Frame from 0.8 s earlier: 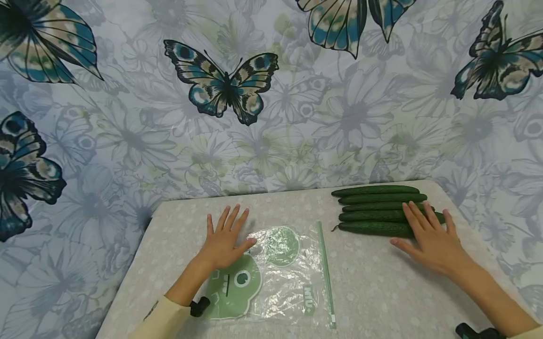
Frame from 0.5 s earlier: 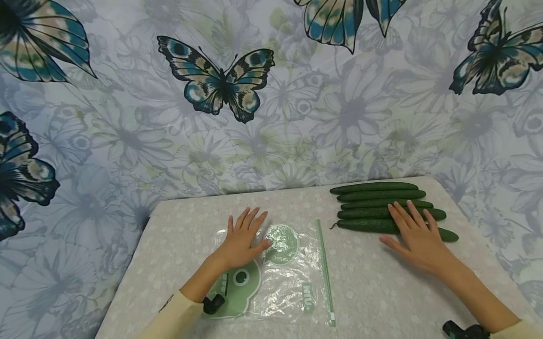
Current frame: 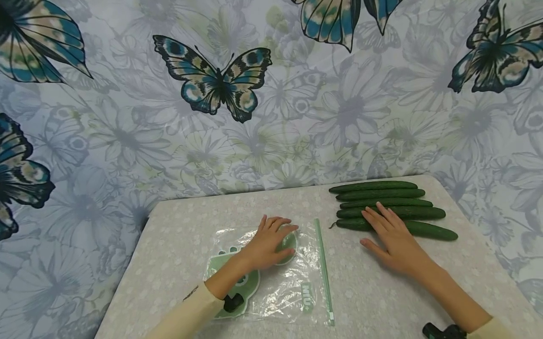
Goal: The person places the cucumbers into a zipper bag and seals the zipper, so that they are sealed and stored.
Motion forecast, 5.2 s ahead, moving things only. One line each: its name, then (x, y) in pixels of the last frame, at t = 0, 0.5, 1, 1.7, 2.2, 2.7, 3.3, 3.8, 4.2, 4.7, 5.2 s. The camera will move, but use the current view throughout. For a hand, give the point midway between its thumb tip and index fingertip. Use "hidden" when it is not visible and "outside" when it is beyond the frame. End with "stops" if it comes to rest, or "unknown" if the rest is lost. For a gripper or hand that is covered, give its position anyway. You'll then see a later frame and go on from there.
clear zipper bag with green dinosaur print: (266, 272) (266, 272) (266, 271) (266, 269) (260, 261) (253, 255) (250, 256) stops
left hand: (289, 238) (309, 248) (315, 248) (310, 253) (297, 244) (285, 240) (278, 238) (282, 236) stops
right hand: (355, 227) (345, 242) (343, 248) (324, 253) (306, 257) (302, 254) (300, 257) (300, 253) (317, 239) (385, 229) (432, 230)

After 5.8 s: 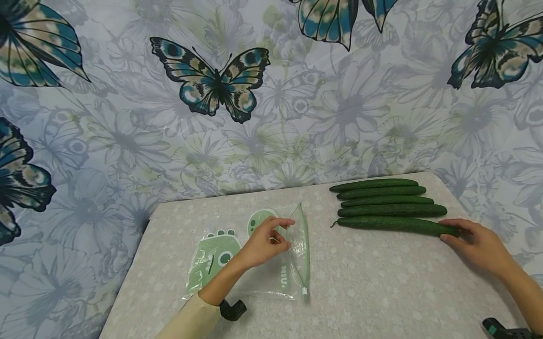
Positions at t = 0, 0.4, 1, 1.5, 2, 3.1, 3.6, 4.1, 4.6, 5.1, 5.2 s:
clear zipper bag with green dinosaur print: (249, 255) (249, 255) (248, 254) (249, 253) (250, 250) (253, 245) (257, 243) stops
long cucumber with stem: (399, 223) (402, 221) (405, 218) (390, 219) (357, 230) (305, 234) (289, 240) (287, 244) stops
left hand: (285, 233) (286, 234) (285, 232) (286, 229) (286, 227) (293, 220) (295, 216) (300, 216) stops
right hand: (431, 230) (439, 226) (447, 221) (435, 221) (400, 225) (340, 226) (320, 230) (316, 237) (320, 249) (318, 240) (318, 239)

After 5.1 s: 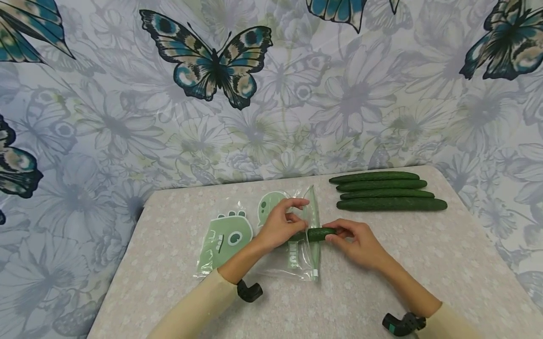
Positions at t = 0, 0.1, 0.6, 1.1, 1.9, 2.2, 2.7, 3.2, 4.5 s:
long cucumber with stem: (285, 239) (284, 239) (278, 243) (271, 258) stops
long green cucumber: (391, 203) (391, 203) (391, 203) (391, 203) (391, 203) (391, 203) (393, 203) (397, 203) (388, 214)
right hand: (317, 233) (317, 232) (304, 233) (304, 250) (381, 215) (410, 208) (424, 203) (434, 202) (437, 216)

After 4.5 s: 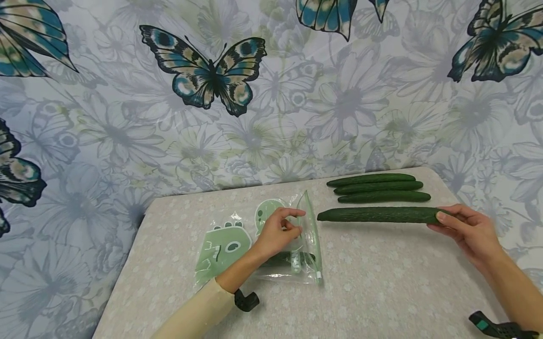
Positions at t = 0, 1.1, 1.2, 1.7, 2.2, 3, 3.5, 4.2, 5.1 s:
long green cucumber: (384, 215) (323, 233) (318, 235) (302, 236) (283, 242) (274, 249) (271, 251) (274, 254) (274, 254)
right hand: (432, 215) (368, 225) (363, 225) (341, 226) (320, 229) (303, 239) (300, 238) (311, 234) (404, 195)

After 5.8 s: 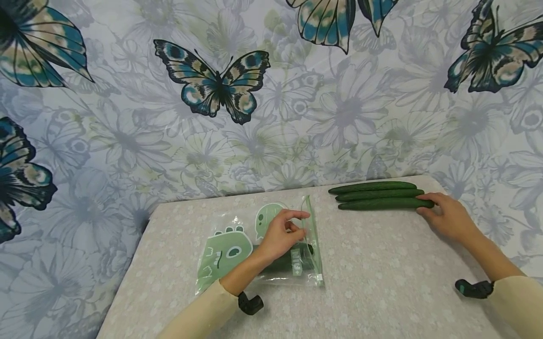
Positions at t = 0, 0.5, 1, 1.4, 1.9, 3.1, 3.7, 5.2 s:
slim green cucumber: (386, 203) (383, 209) (365, 219) (343, 225) (309, 231) (273, 240) stops
left hand: (301, 224) (300, 224) (300, 224) (300, 224) (299, 223) (297, 222) (295, 222) (281, 229)
right hand: (410, 205) (410, 213) (394, 219) (365, 223) (332, 227) (298, 234) (297, 235) (402, 196)

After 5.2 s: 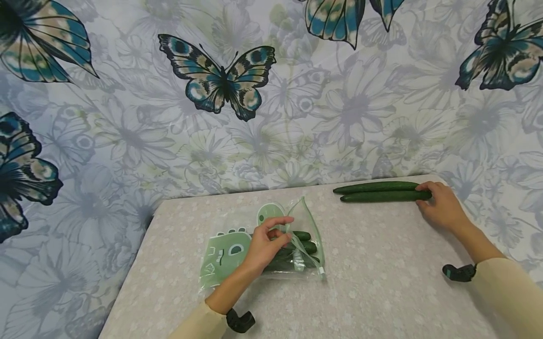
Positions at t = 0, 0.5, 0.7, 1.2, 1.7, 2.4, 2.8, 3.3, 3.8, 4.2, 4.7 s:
slim green cucumber: (386, 196) (389, 196) (391, 198) (391, 200) (380, 209) (329, 218) (303, 222) (280, 224) (269, 224) stops
right hand: (409, 196) (414, 197) (418, 200) (420, 202) (416, 210) (358, 215) (330, 220) (305, 220) (292, 220) (298, 225) (298, 223)

